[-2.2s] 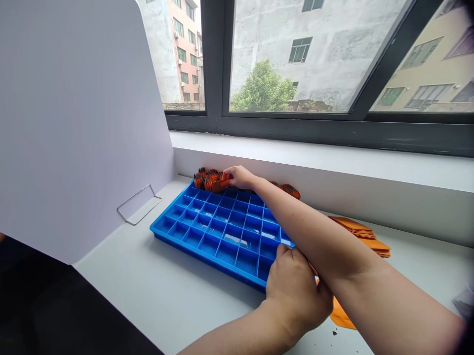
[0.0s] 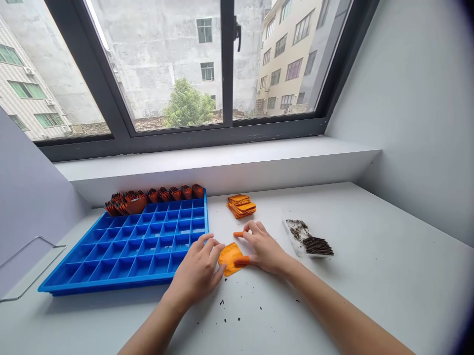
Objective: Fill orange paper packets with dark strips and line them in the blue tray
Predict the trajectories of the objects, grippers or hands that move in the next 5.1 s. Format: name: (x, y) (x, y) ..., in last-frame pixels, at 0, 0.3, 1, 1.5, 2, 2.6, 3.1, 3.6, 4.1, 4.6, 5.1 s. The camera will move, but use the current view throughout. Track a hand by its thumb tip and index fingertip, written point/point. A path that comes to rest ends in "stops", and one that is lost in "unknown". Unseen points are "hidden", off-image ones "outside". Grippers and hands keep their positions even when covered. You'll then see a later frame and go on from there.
orange paper packet: (231, 259) (232, 252) (226, 246) (235, 252) (237, 267) (240, 265) (236, 259) (231, 250) (228, 248) (227, 250) (229, 253)
dark strip: hidden hidden hidden hidden hidden hidden hidden hidden (281, 205) (222, 226) (222, 240)
left hand: (221, 263)/(227, 249) (222, 263)/(227, 248) (218, 248)/(227, 245) (226, 256)/(231, 251) (241, 276)/(239, 265) (240, 271)/(253, 268) (230, 260)/(242, 266) (225, 256)/(235, 253) (225, 256)/(232, 248) stops
right hand: (235, 262)/(233, 237) (236, 252)/(238, 248) (235, 252)/(235, 241) (241, 248)/(241, 250) (236, 264)/(247, 262) (236, 262)/(246, 261) (306, 221)/(308, 223) unknown

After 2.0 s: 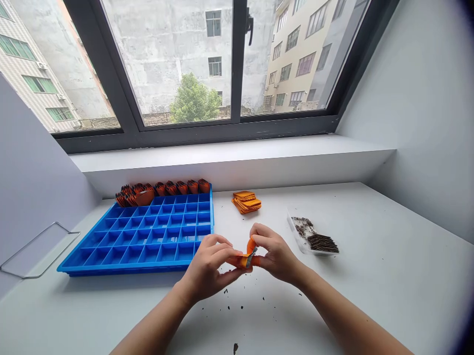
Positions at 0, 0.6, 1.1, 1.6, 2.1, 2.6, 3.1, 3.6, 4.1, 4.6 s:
orange paper packet: (241, 259) (245, 258) (240, 252) (235, 243) (232, 241) (231, 242) (232, 245) (231, 245) (232, 247) (226, 240)
dark strip: hidden hidden hidden hidden (287, 200) (229, 217) (229, 231) (227, 232) (230, 237) (224, 229)
left hand: (246, 267)/(244, 256) (245, 262)/(257, 260) (235, 251)/(246, 258) (231, 247)/(240, 245) (231, 247)/(237, 240) (230, 246)/(234, 240) (231, 249)/(236, 243) (231, 250)/(235, 242) (235, 253)/(235, 247) (228, 245)/(227, 242)
right hand: (241, 256)/(251, 255) (241, 254)/(251, 253) (312, 218)/(314, 220) unknown

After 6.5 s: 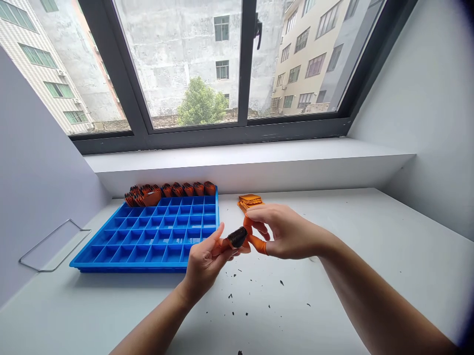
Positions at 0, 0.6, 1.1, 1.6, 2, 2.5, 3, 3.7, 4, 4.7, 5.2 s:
orange paper packet: (236, 242) (242, 240) (237, 234) (236, 234) (234, 236) (228, 238) (224, 237) (212, 226) (166, 201) (144, 200) (147, 198)
dark strip: (237, 237) (242, 232) (237, 224) (237, 224) hidden hidden hidden hidden hidden hidden hidden
left hand: (234, 252)/(227, 221) (231, 250)/(241, 244) (226, 245)/(234, 233) (224, 244)/(232, 231) (221, 244)/(230, 229) (228, 249)/(234, 241) (221, 242)/(227, 236) (213, 231)/(218, 227) (161, 201)/(163, 199) (147, 198)/(150, 196) (151, 199)/(152, 203)
right hand: (255, 242)/(259, 239) (267, 239)/(268, 238) (247, 236)/(237, 220) (249, 231)/(241, 225) (245, 236)/(238, 231) (234, 237)/(234, 229) (227, 234)/(233, 237) (238, 232)/(242, 221) (249, 224)/(248, 217) (251, 225)/(248, 225) (252, 224)/(251, 224)

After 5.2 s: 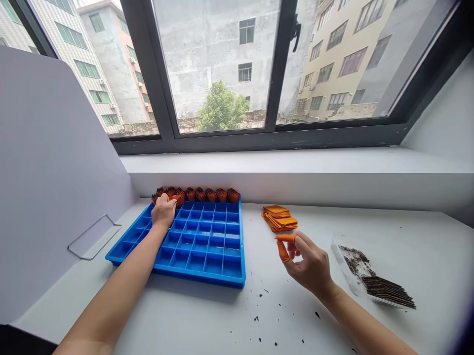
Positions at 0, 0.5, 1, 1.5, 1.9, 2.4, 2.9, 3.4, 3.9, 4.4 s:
orange paper packet: (172, 200) (171, 201) (164, 202) (157, 203) (154, 203) (153, 205) (157, 202) hidden hidden hidden
small bunch of orange packets: hidden hidden hidden hidden hidden hidden hidden hidden (290, 213) (281, 190)
left hand: (176, 201)/(176, 205) (174, 202)/(172, 199) (168, 203)/(170, 201) (158, 207)/(157, 199) (157, 206)/(153, 201) (156, 206)/(149, 204) (154, 206)/(148, 203) (203, 193)/(203, 187) (287, 217)/(282, 203) (272, 199)/(273, 194)
right hand: (284, 242)/(282, 242) (279, 245)/(279, 246) (277, 246)/(277, 247) (277, 246)/(276, 247) (276, 247)/(276, 248) (277, 243)/(278, 244) (289, 231)/(287, 218) (314, 231)/(332, 211) (321, 232)/(350, 213) (321, 232)/(348, 215)

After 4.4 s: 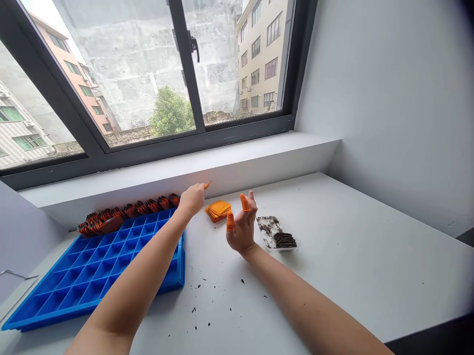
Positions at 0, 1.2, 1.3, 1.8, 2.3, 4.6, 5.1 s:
small bunch of orange packets: (205, 186) (207, 269) (208, 269) (204, 272) stops
orange paper packet: hidden hidden hidden (209, 262) (191, 245) (194, 250) (195, 249)
left hand: (206, 195)/(207, 191) (208, 283)/(214, 273) (208, 285)/(213, 275) (207, 270)/(210, 274) (176, 248)/(184, 259) (190, 257)/(199, 258) (190, 256)/(197, 260)
right hand: (231, 213)/(242, 194) (216, 224)/(223, 203) (216, 225)/(222, 203) (215, 225)/(216, 210) (190, 246)/(194, 250) unknown

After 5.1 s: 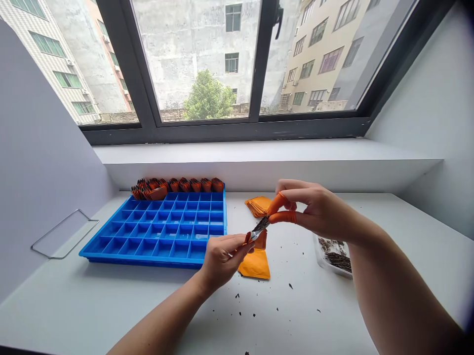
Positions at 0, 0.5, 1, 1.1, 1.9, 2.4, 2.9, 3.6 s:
orange paper packet: (258, 238) (260, 239) (258, 239) (253, 239) (248, 229) (245, 230) stops
dark strip: (261, 225) (263, 230) (260, 235) (257, 236) (249, 221) hidden hidden hidden
left hand: (253, 244)/(258, 249) (255, 247)/(259, 247) (254, 248)/(256, 243) (253, 246)/(254, 242) (240, 234)/(245, 232) (240, 235)/(244, 237) (249, 241)/(246, 238) (246, 239)/(246, 234)
right hand: (269, 218)/(272, 216) (271, 222)/(273, 221) (265, 232)/(269, 230) (262, 236)/(267, 232) (258, 220)/(258, 221) (256, 228)/(256, 227) (249, 231)/(254, 234) (249, 224)/(255, 229)

